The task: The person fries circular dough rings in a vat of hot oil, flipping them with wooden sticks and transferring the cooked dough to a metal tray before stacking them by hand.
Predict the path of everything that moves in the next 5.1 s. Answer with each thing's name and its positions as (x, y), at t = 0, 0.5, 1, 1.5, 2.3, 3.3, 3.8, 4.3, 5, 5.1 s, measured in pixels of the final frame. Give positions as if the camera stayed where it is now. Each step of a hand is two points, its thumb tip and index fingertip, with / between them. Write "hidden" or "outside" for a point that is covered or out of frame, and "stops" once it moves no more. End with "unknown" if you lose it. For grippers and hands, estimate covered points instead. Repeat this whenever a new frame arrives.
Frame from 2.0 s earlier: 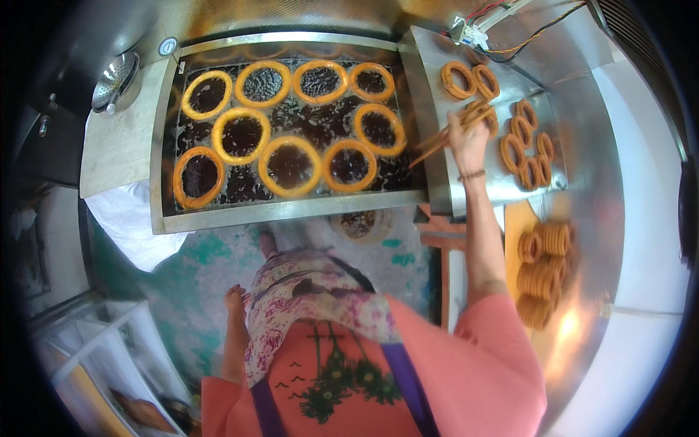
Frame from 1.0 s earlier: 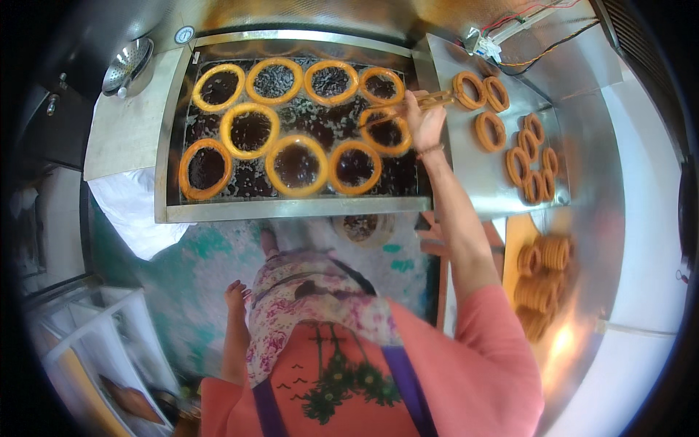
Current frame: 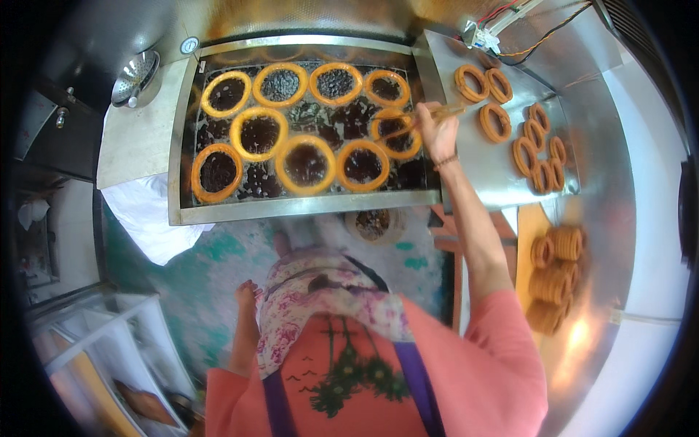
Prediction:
pair of long wooden chopsticks: (422, 120) (420, 130) (419, 136) (427, 142) (428, 162) (393, 75) (414, 78) (437, 87) (439, 127) (439, 126)
golden dough ring: (336, 83) (336, 83) (336, 83) (336, 83) (336, 83) (327, 102) (333, 120) stops
small browned dough ring: (387, 88) (387, 88) (387, 88) (387, 88) (387, 88) (387, 88) (386, 87) (371, 81) (359, 82) (359, 82)
right hand: (421, 107)/(421, 112) (423, 118)/(421, 120) (425, 125)/(422, 128) (438, 135)/(433, 135) (438, 147)/(434, 149) (387, 64)/(386, 68) (419, 66)/(421, 69) (448, 78)/(444, 84) (444, 122)/(445, 122) (450, 122)/(450, 121)

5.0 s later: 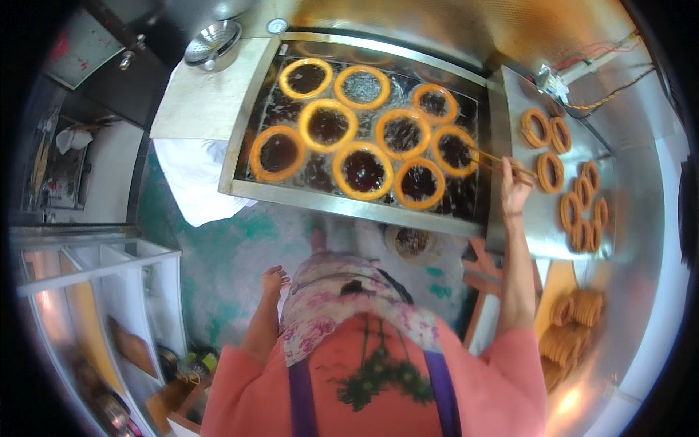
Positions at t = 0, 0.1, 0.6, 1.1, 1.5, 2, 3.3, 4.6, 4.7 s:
pair of long wooden chopsticks: (500, 165) (501, 165) (438, 185) (344, 162) (339, 162) (382, 176) (430, 154) (434, 123) (437, 127)
golden dough ring: (362, 87) (362, 87) (362, 87) (362, 87) (362, 87) (362, 87) (362, 87) (375, 76) (378, 77)
left hand: (281, 272)/(281, 267) (281, 274)/(280, 269) (282, 279)/(281, 275) (274, 284)/(273, 278) (259, 273)/(260, 269) (279, 274)/(278, 270) (282, 278)/(279, 274) (273, 280)/(270, 276) (273, 278)/(271, 274)
right hand: (506, 162)/(506, 162) (512, 163)/(511, 162) (479, 186)/(473, 184) (363, 153)/(362, 154) (364, 159)/(359, 161) (407, 167)/(403, 169) (440, 140)/(438, 144) (461, 132)/(455, 131) (463, 136)/(458, 135)

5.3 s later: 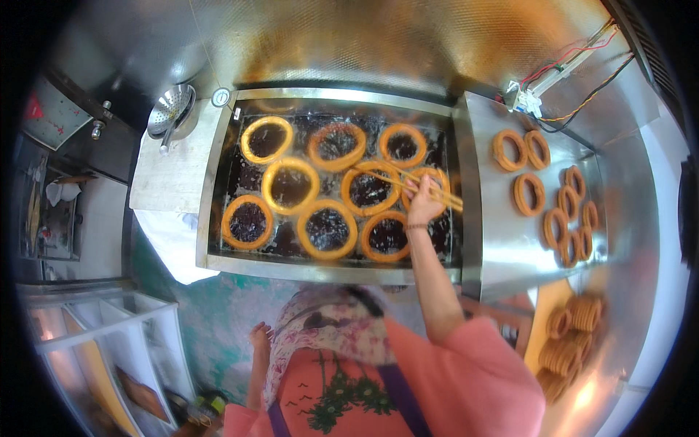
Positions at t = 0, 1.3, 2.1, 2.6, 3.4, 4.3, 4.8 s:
pair of long wooden chopsticks: (413, 186) (445, 218) (410, 213) (418, 226) (455, 297) (474, 317) (461, 293)
golden dough ring: (370, 188) (370, 188) (370, 188) (362, 171) stops
browned dough ring: (387, 237) (387, 237) (387, 237) (387, 237) (387, 237) (400, 244) (407, 240)
left hand: (265, 326)/(263, 322) (259, 313)/(259, 307) (261, 319)/(259, 312) (262, 323)/(260, 316) (265, 314)/(265, 307) (273, 304)/(274, 297) (272, 307)/(272, 300)
right hand: (428, 178)/(426, 177) (461, 222)/(458, 222) (427, 213)/(425, 212) (445, 238)/(440, 235) (473, 298)/(471, 296) (500, 329)/(496, 328) (476, 291)/(472, 289)

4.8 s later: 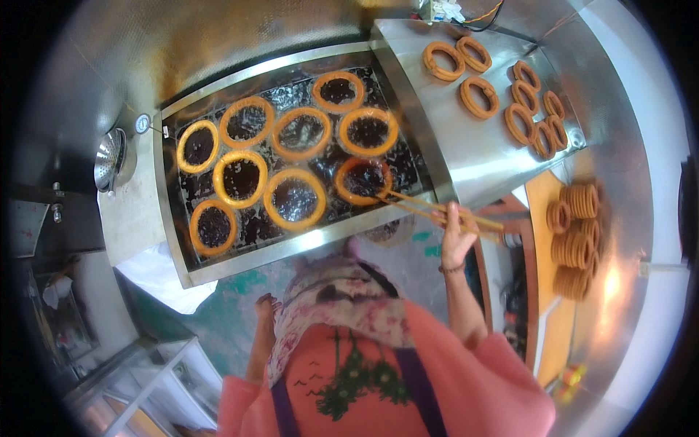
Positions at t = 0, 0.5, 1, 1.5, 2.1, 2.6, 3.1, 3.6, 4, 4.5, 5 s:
pair of long wooden chopsticks: (439, 214) (418, 173) (405, 178) (424, 208) (439, 206) (408, 188) (394, 163) (428, 150) (370, 179) (335, 154) (333, 132)
left hand: (271, 298)/(269, 292) (265, 301)/(263, 295) (255, 306)/(254, 300) (253, 297)/(252, 290) (261, 299)/(260, 292) (269, 303)/(267, 297) (272, 309)/(270, 303) (271, 307)/(269, 301) (274, 314)/(271, 309) (292, 330)/(289, 327) (311, 339)/(307, 338)
right hand: (454, 207)/(450, 207) (431, 170)/(428, 169) (429, 186)/(424, 185) (450, 223)/(444, 220) (456, 206)/(454, 204) (416, 184)/(413, 182) (397, 157)/(399, 156) (431, 142)/(429, 141) (381, 162)/(379, 164) (337, 131)/(338, 134) (343, 95)/(342, 102)

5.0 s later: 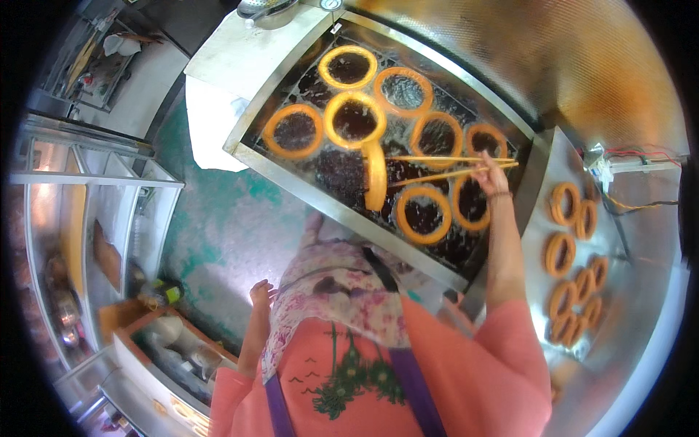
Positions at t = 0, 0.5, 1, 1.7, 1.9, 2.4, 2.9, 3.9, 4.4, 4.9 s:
pair of long wooden chopsticks: (452, 167) (480, 170) (498, 165) (401, 93) (396, 93) (402, 113) (415, 127) (400, 105) (407, 106) (382, 95)
pale golden dough ring: (347, 68) (347, 68) (347, 68) (347, 68) (347, 68) (353, 61) (349, 83) (350, 67) stops
left hand: (268, 284)/(266, 278) (274, 264)/(272, 258) (268, 258)/(268, 254) (245, 262)/(245, 258) (240, 261)/(240, 257) (242, 257)/(243, 251) (252, 254)/(252, 250) (255, 247)/(256, 244) (257, 238)/(259, 233) (255, 233)/(257, 229)
right hand: (487, 151)/(480, 155) (500, 156)/(498, 160) (521, 149)/(518, 151) (420, 85)/(416, 87) (415, 95)/(409, 99) (427, 132)/(422, 129) (441, 130)/(439, 131) (421, 100)/(420, 101) (433, 103)/(431, 105) (397, 86)/(395, 91)

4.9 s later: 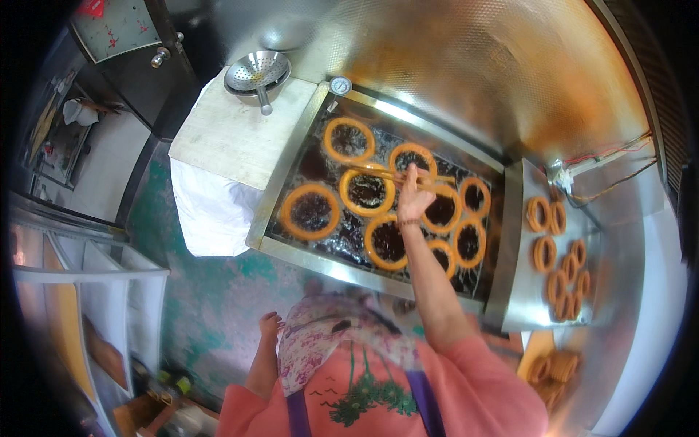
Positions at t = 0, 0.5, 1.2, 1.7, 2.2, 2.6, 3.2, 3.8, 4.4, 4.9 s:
pair of long wooden chopsticks: (399, 176) (466, 238) (439, 341) (458, 346) (500, 320) (502, 260) (486, 234) (475, 236) (484, 252) (485, 234)
small browned dough ring: (474, 198) (474, 198) (474, 198) (474, 198) (474, 198) (474, 198) (473, 195) (466, 175) (477, 193) (470, 188)
left hand: (278, 315)/(276, 310) (272, 314)/(272, 310) (280, 313)/(281, 308) (284, 333)/(283, 327) (287, 328)/(287, 322) (287, 302)/(287, 297) (275, 300)/(275, 295) (285, 300)/(285, 294) stops
right hand: (412, 167)/(409, 170) (495, 250)/(491, 246) (441, 359)/(444, 352) (466, 356)/(466, 352) (510, 335)/(508, 332) (511, 265)/(509, 263) (496, 241)/(491, 238) (484, 258)/(480, 254) (496, 275)/(490, 269) (497, 247)/(490, 245)

